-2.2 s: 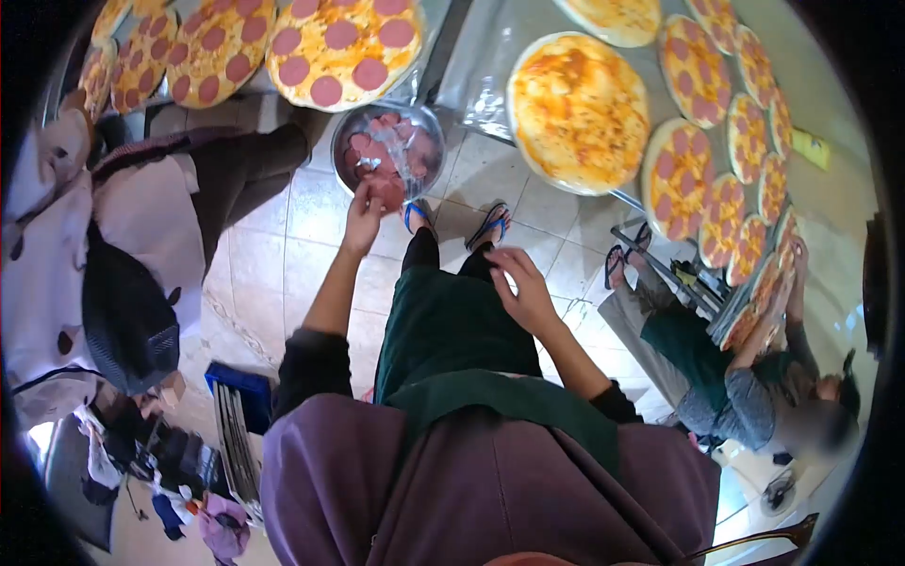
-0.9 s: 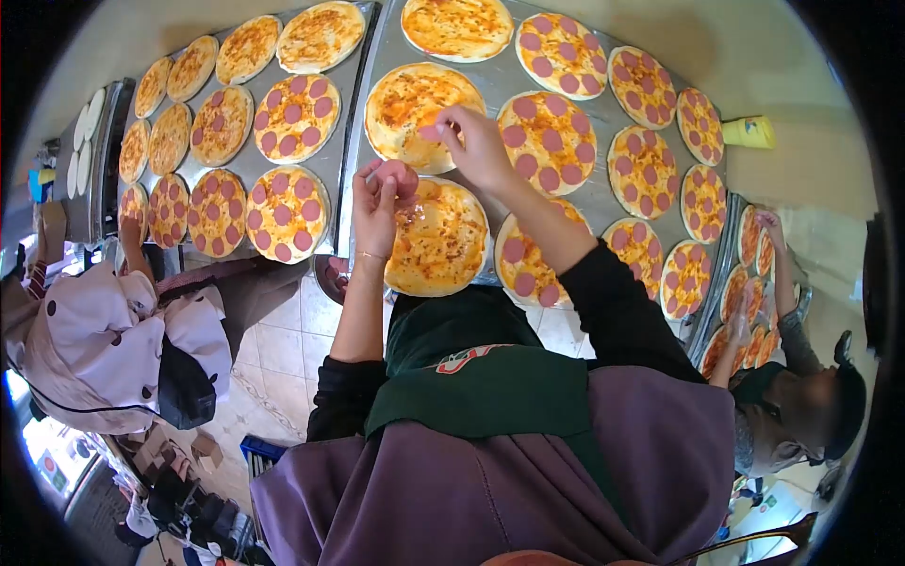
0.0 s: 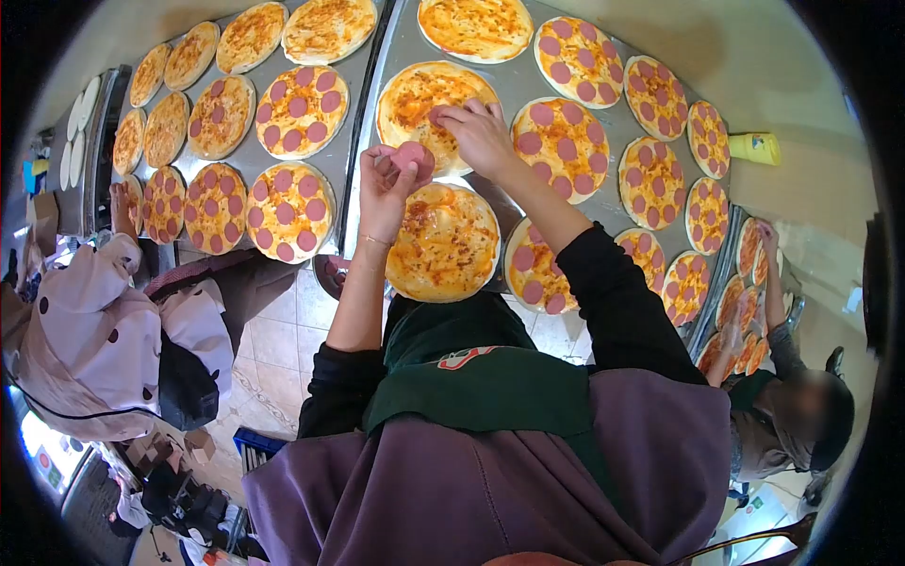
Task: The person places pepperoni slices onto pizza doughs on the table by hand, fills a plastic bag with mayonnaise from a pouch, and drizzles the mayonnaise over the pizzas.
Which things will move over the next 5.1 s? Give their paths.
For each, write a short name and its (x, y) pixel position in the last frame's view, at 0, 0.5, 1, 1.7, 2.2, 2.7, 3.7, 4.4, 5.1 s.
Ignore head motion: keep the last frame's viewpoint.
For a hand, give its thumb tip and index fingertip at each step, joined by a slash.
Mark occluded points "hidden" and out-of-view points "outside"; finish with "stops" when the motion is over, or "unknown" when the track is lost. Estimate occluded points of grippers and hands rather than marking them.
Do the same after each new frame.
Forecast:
stack of pepperoni slices: (412, 161) (415, 149) (406, 137) (410, 150) (377, 171) (391, 181) (375, 177) (414, 168) (417, 161)
pepperoni slice: hidden (409, 138) (441, 74) stops
pepperoni slice: hidden hidden hidden (408, 140) (436, 161) hidden hidden (438, 158) (438, 158)
pepperoni slice: hidden hidden hidden hidden hidden (395, 169) (390, 113) stops
left hand: (412, 163)/(395, 150) (415, 145)/(406, 133) (404, 136)/(395, 119) (392, 139)/(402, 136) (371, 171)/(362, 155) (389, 182)/(379, 171) (374, 179)/(363, 171) (413, 170)/(407, 154) (428, 175)/(414, 152)
right hand: (458, 131)/(444, 124) (427, 131)/(424, 123) (449, 71)/(450, 64) (420, 141)/(414, 127) (443, 162)/(445, 153) (404, 178)/(396, 163) (386, 125)/(382, 116) (481, 130)/(483, 125) (433, 158)/(426, 142)

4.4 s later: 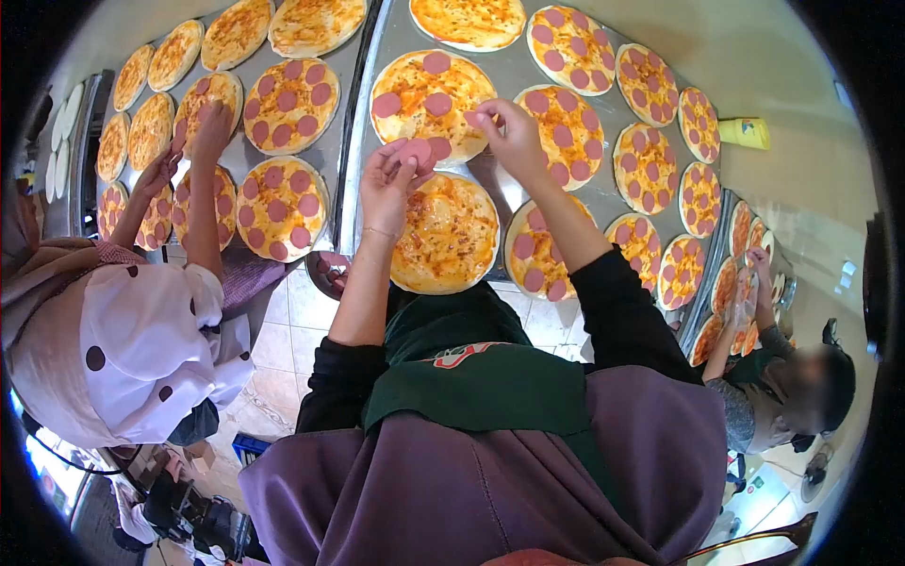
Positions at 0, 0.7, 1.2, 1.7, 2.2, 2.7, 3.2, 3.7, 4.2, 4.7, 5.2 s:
stack of pepperoni slices: (413, 157) (416, 149) (379, 157) (369, 157) (404, 146) (393, 145) (403, 150) (352, 164) (402, 173) (393, 174) (394, 173)
pepperoni slice: hidden (414, 143) (402, 84) (400, 74) stops
pepperoni slice: hidden hidden hidden hidden (407, 137) (468, 75) stops
pepperoni slice: hidden hidden hidden hidden hidden hidden hidden hidden (403, 161) (467, 139) (467, 140)
left hand: (413, 159)/(405, 143) (428, 163)/(413, 140) (380, 161)/(369, 142) (369, 159)/(359, 140) (401, 144)/(398, 132) (399, 150)/(387, 131) (399, 149)/(398, 140) (350, 170)/(342, 153) (398, 168)/(400, 161) (391, 175)/(388, 156) (394, 178)/(387, 159)
right hand: (481, 117)/(482, 112) (434, 145)/(427, 130) (407, 77)/(405, 71) (401, 86)/(399, 71) (427, 142)/(423, 134) (476, 74)/(477, 64) (416, 139)/(412, 127) (410, 138)/(411, 129) (418, 168)/(413, 159) (472, 142)/(478, 134) (474, 164)/(460, 148)

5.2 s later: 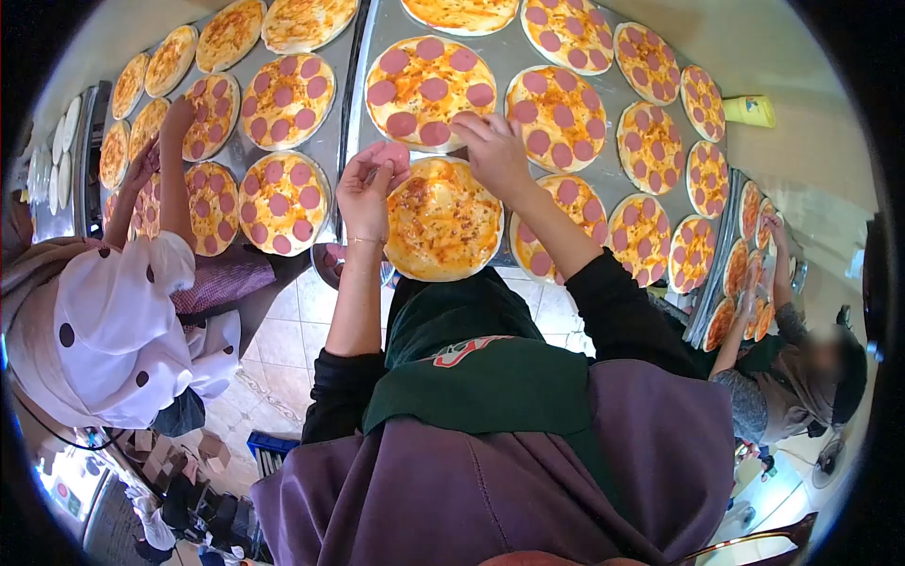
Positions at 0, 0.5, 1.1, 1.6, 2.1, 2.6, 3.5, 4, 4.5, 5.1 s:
stack of pepperoni slices: (390, 158) (405, 192) (377, 232) (414, 227) hidden hidden hidden hidden hidden hidden
stack of pepperoni slices: hidden hidden hidden hidden hidden hidden hidden (349, 281) (339, 301) (368, 319)
pepperoni slice: hidden (404, 179) (439, 226) stops
pepperoni slice: hidden hidden hidden (426, 215) (438, 174) stops
left hand: (390, 164)/(382, 145) (403, 189)/(405, 181) (375, 240)/(371, 222) (411, 244)/(408, 223) (347, 287)/(333, 275) (351, 311)/(338, 304) (325, 292)/(315, 289) (328, 289)/(321, 284) (329, 304)/(329, 293) (369, 325)/(372, 301)
right hand: (472, 146)/(457, 130) (425, 187)/(417, 174) (439, 236)/(440, 221) (426, 224)/(429, 211) (439, 186)/(442, 167) (376, 340)/(361, 335) (359, 286)/(357, 282) (353, 283)/(346, 277) (343, 313)/(338, 292) (374, 325)/(373, 306)

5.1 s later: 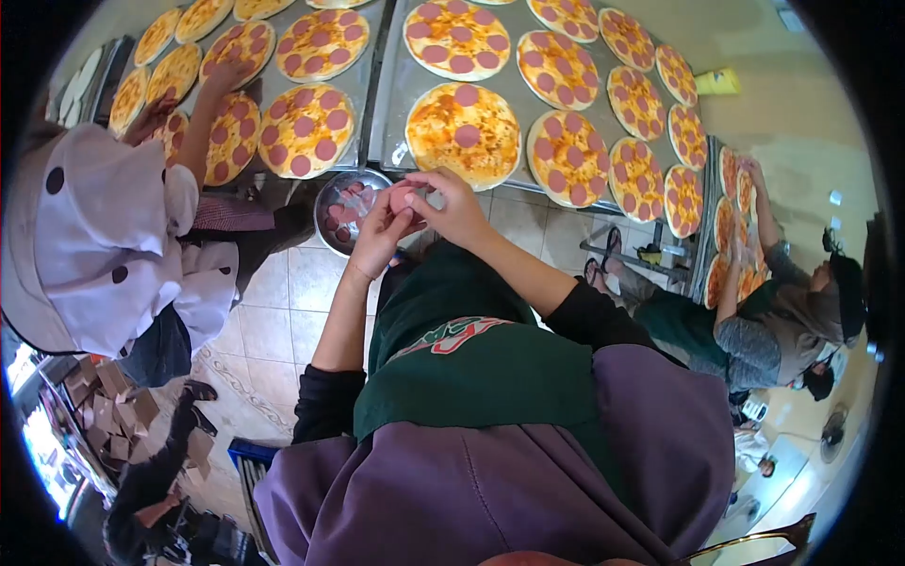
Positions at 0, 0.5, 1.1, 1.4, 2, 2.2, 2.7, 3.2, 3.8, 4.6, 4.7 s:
stack of pepperoni slices: (404, 198) (466, 166) (424, 159) (425, 173) (403, 175) (390, 175) (433, 178) (461, 167) (468, 168) (439, 162) (447, 159)
pepperoni slice: hidden hidden hidden hidden (423, 158) (421, 136) stops
pepperoni slice: hidden hidden hidden hidden hidden hidden (433, 160) (510, 148) stops
pepperoni slice: hidden hidden hidden hidden hidden hidden hidden hidden (458, 159) (438, 105) (438, 106)
left hand: (405, 205)/(408, 186) (469, 172)/(469, 151) (425, 151)/(424, 139) (430, 169)/(421, 156) (401, 164)/(401, 159) (389, 170)/(384, 156) (427, 163)/(425, 159) (461, 162)/(456, 147) (465, 155)/(464, 151) (435, 160)/(429, 150) (440, 153)/(436, 148)
right hand: (412, 201)/(412, 182) (481, 165)/(483, 153) (491, 169)/(493, 160) (480, 177)/(481, 165) (437, 153)/(438, 148) (426, 134)/(427, 132) (444, 164)/(445, 153) (520, 145)/(521, 144) (482, 154)/(482, 142) (449, 106)/(449, 98) (454, 128)/(452, 121)

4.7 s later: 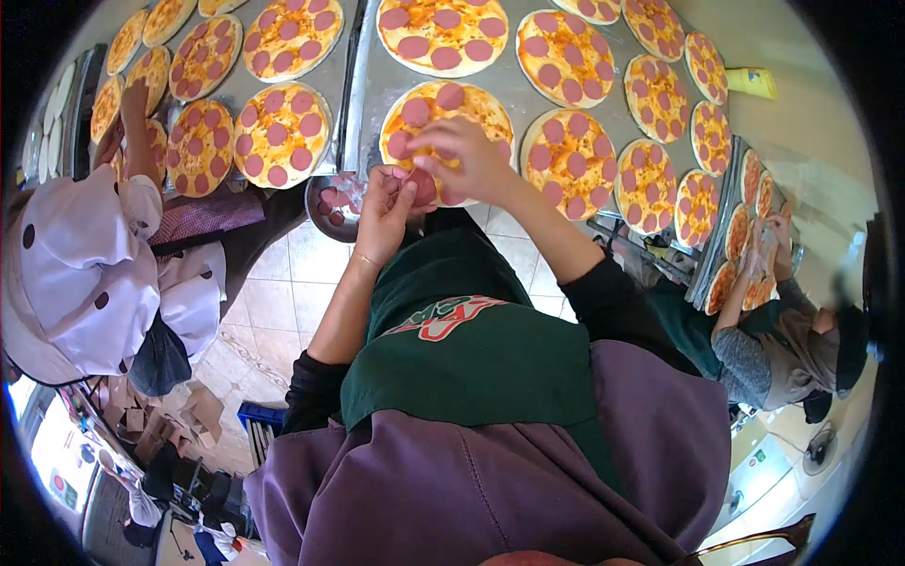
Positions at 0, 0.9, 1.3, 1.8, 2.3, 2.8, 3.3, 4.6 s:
stack of pepperoni slices: (419, 188) (431, 175) (427, 186) (414, 208) (373, 225) (390, 229) (424, 232) (395, 220)
pepperoni slice: hidden hidden hidden (415, 197) (418, 180) stops
pepperoni slice: hidden hidden hidden hidden hidden hidden (429, 215) (484, 178)
left hand: (410, 183)/(406, 174) (432, 177)/(427, 156) (426, 185)/(419, 170) (402, 195)/(406, 190) (375, 225)/(369, 212) (390, 233)/(380, 217) (423, 231)/(425, 215) (399, 228)/(393, 208)
right hand: (422, 159)/(421, 148) (498, 128)/(502, 123) (505, 118)/(511, 107) (433, 209)/(427, 197) (423, 187)/(423, 178) (437, 205)/(421, 190) (442, 227)/(441, 218) (459, 217)/(453, 198)

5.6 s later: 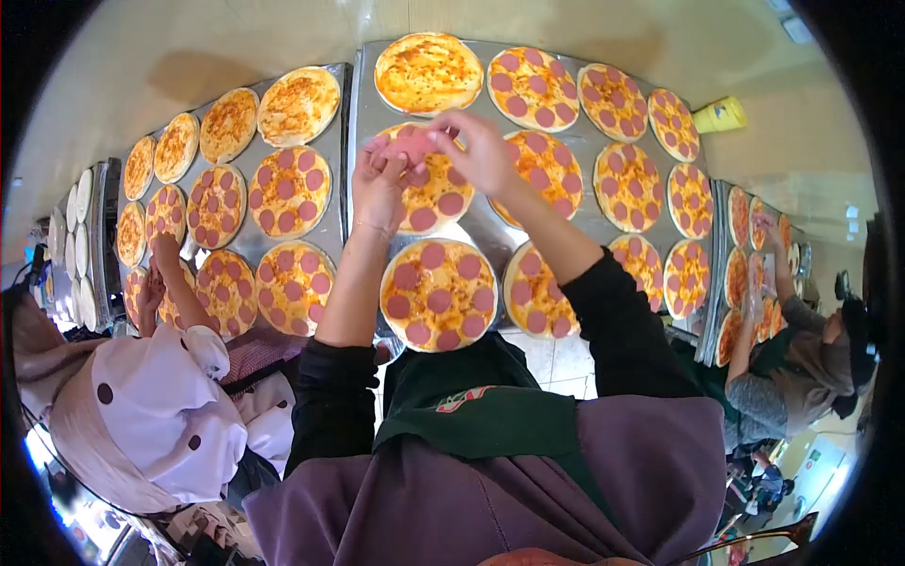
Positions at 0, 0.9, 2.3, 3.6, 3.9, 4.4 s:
stack of pepperoni slices: (406, 146) (405, 82) (393, 83) (417, 92) stops
pepperoni slice: (423, 140) hidden hidden (427, 63) stops
pepperoni slice: hidden (410, 74) (421, 36) stops
left hand: (400, 153)/(394, 139) (400, 81)/(396, 78) (400, 86)/(389, 77) (409, 91)/(411, 83) (413, 94)/(412, 85) (402, 96)/(410, 92)
right hand: (434, 134)/(438, 129) (414, 70)/(411, 63) (406, 82)/(401, 70) (430, 83)/(426, 75) (429, 85)/(429, 76) (427, 91)/(428, 83)

